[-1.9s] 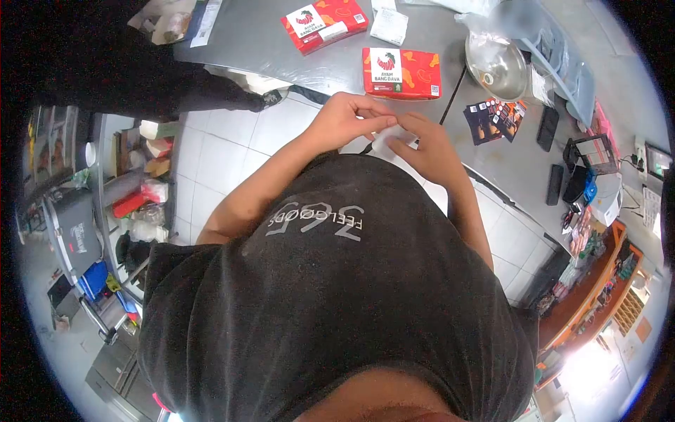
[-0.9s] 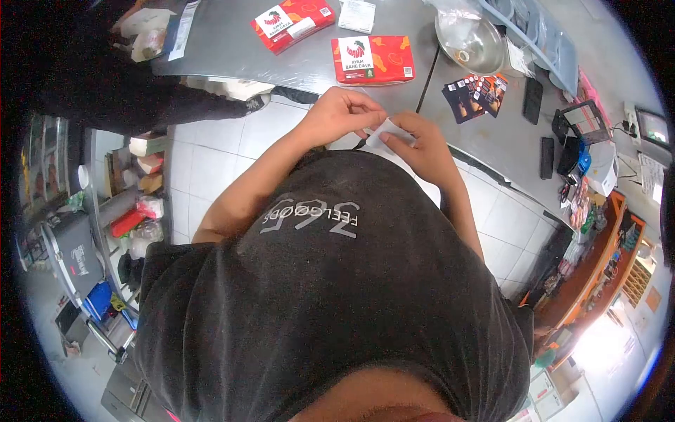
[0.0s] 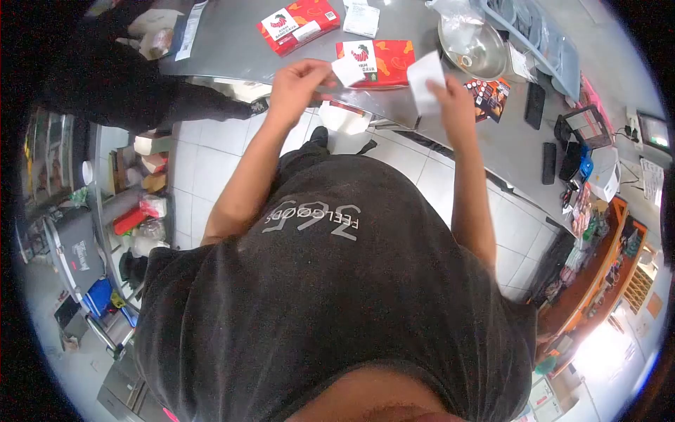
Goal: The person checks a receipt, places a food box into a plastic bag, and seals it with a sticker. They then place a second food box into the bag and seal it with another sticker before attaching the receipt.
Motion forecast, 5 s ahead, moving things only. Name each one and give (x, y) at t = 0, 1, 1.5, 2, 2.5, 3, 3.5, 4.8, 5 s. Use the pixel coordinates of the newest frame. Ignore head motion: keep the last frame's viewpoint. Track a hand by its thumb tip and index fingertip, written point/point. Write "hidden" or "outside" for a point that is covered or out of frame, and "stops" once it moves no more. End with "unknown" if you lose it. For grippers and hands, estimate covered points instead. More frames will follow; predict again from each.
red chicken food box: (378, 63) (378, 63) (381, 63) (379, 62) (379, 62) (377, 59) (376, 61) (416, 69) (405, 67)
red chicken food box: (298, 24) (298, 24) (298, 24) (298, 24) (298, 24) (298, 24) (298, 24) (379, 64) hidden
white label sticker: (348, 71) (401, 100) (394, 106) (382, 86) (383, 80) (380, 82) (382, 78) (420, 94) (408, 86)
left hand: (328, 68)/(332, 69) (374, 110)/(392, 99) (371, 90)/(382, 75) (366, 84)/(375, 62) (363, 88)/(383, 80) (372, 90)/(385, 79) (373, 88)/(374, 74) (375, 74)/(380, 31) (363, 52)/(367, 46)
right hand: (426, 85)/(426, 82) (412, 105)/(406, 95) (402, 114)/(402, 113) (387, 94)/(399, 96) (386, 88)/(398, 94) (393, 86)/(391, 76) (396, 86)/(394, 75) (420, 98)/(430, 43) (411, 92)/(413, 41)

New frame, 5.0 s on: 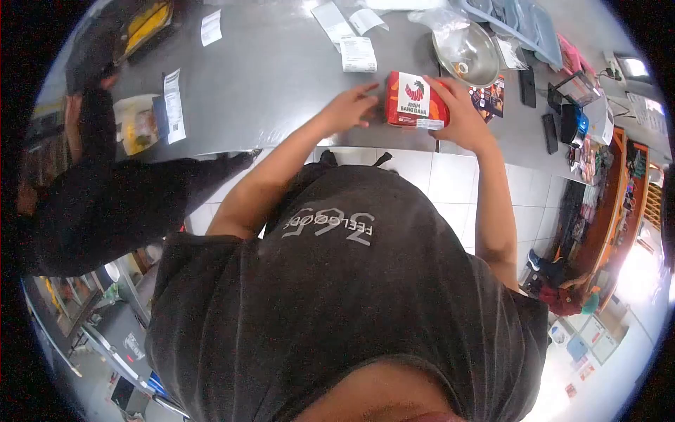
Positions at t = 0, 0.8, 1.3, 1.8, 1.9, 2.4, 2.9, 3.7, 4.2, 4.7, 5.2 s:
red chicken food box: (419, 101) (445, 107) stops
white label sticker: (429, 123) (450, 126) stops
large clear plastic bag: hidden outside outside outside outside outside (563, 79) (548, 108) (567, 132) (537, 143) (547, 183)
left hand: (378, 99)/(373, 84) (418, 41)/(403, 31) outside unknown
right hand: (436, 132)/(427, 81) (507, 88)/(498, 80) (538, 105)/(531, 97) (548, 96)/(541, 87) (547, 97)/(539, 88) (539, 102)/(531, 93) (547, 62)/(510, 55) (587, 129)/(596, 99) (602, 166)/(607, 153) (553, 165)/(535, 156) (547, 192)/(542, 186)

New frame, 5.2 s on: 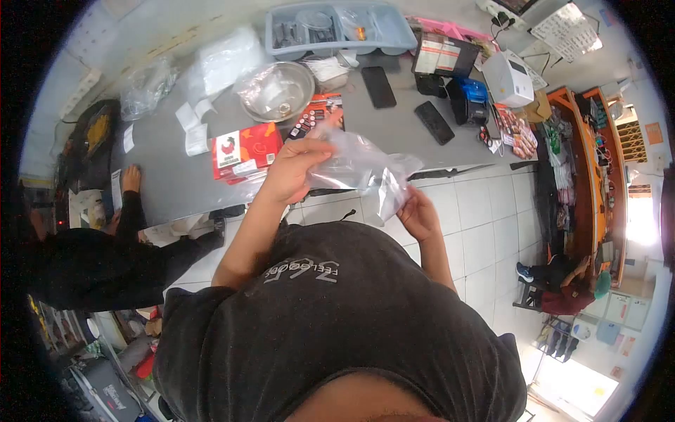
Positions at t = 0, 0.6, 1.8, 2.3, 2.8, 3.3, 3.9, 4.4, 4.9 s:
large clear plastic bag: (364, 169) (389, 174) (386, 195) (396, 219) (413, 213) (405, 205) (541, 208) (396, 236) (383, 179)
left hand: (326, 158)/(340, 134) (356, 168)/(352, 122) (352, 173)/(350, 178) (378, 218)/(375, 218) (380, 181)/(361, 187) (378, 167)/(397, 162) (519, 186)/(521, 179) (355, 209)/(376, 202) (338, 186)/(338, 186)
right hand: (418, 184)/(403, 181) (446, 207)/(440, 205) (420, 194)/(415, 195) (427, 207)/(429, 217) (459, 235)/(463, 235) (452, 198)/(444, 181) (547, 239)/(547, 230) (442, 255)/(449, 250) (444, 202)/(443, 195)

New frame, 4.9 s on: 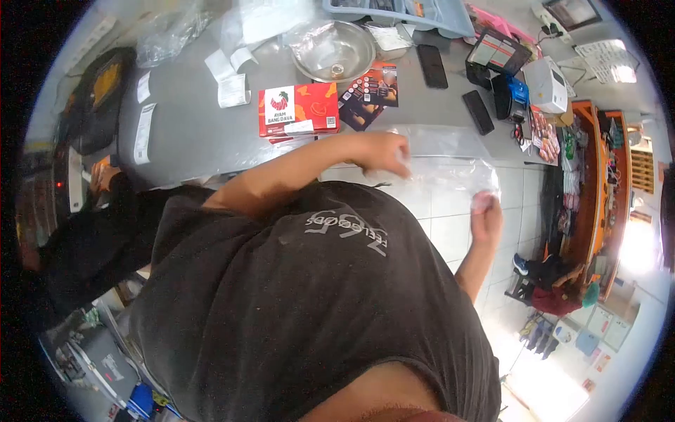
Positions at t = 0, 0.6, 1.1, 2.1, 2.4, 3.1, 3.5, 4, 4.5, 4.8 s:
large clear plastic bag: (443, 164) (399, 123) (440, 107) (433, 116) (423, 131) (424, 125) (421, 127) (419, 126) (425, 117) (425, 117)
small clear plastic bag: (314, 42) (314, 42) (314, 42) (314, 42) (314, 42) (334, 40) (339, 60) (361, 38) (410, 123) (404, 114)
left hand: (409, 165)/(404, 164) (349, 92)/(350, 97) (409, 99)/(420, 96) (396, 124)/(407, 101) (405, 134)/(406, 107) (396, 124)/(397, 104) (397, 117)/(398, 100) (394, 119)/(393, 103) (396, 114)/(398, 91) (392, 109)/(390, 85)
right hand: (488, 194)/(488, 187) (479, 144)/(475, 132) (474, 115)/(477, 98) (435, 127)/(421, 106) (322, 53)/(324, 47) (357, 27)/(361, 22) (350, 43)/(352, 38) (376, 23)/(375, 15) (425, 118)/(420, 108) (425, 125)/(423, 96)

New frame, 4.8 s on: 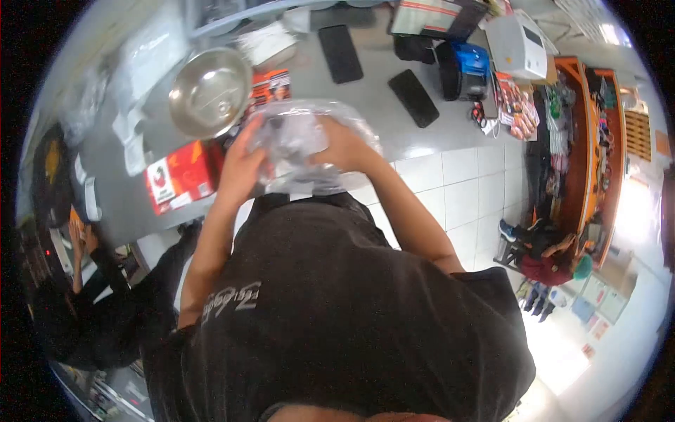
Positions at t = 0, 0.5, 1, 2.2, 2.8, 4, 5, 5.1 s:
red chicken food box: (181, 176) (181, 176) (181, 176) (304, 105) (310, 137) (316, 141) stops
red chicken food box: (189, 188) (189, 188) (189, 188) (189, 188) (189, 188) (169, 190) (178, 179) (178, 178)
large clear plastic bag: (314, 142) (339, 103) (334, 96) (289, 160) (277, 172) (232, 192) stops
small clear plastic bag: (297, 137) (301, 123) (309, 122) hidden hidden hidden hidden hidden
left hand: (264, 152)/(261, 117) (269, 132)/(255, 110) (278, 147)/(269, 118) (266, 146)/(264, 115) (269, 150)/(273, 121) (178, 215)/(155, 211) (188, 206)/(178, 190) (188, 206)/(178, 191)
right hand: (319, 150)/(312, 112) (310, 142)/(302, 133) (315, 123)/(306, 111) (279, 116)/(287, 51) (287, 133)/(275, 120) (195, 190)/(163, 188) (197, 194)/(183, 186) (196, 194)/(182, 186)

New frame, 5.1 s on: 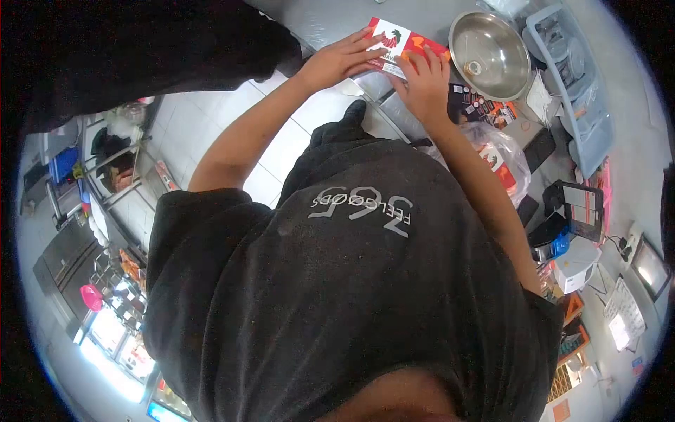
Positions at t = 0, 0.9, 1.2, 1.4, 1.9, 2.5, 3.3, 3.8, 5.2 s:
red chicken food box: (406, 51) (405, 50) (404, 50) (393, 53) (391, 54) (459, 88) (581, 180) (579, 187) (576, 176)
left hand: (370, 68)/(385, 52) (367, 66)/(384, 51) (367, 67)/(385, 52) (365, 70)/(363, 37) (359, 49)/(347, 27) (429, 66)/(424, 40) (587, 143)/(583, 148) (592, 167)/(582, 158) (576, 177)/(575, 108)
right hand: (393, 75)/(398, 57) (394, 74)/(397, 58) (404, 79)/(398, 59) (407, 75)/(391, 37) (405, 85)/(386, 13) (469, 131)/(486, 84) (592, 235)/(613, 247) (578, 231)/(589, 240) (596, 225)/(597, 226)

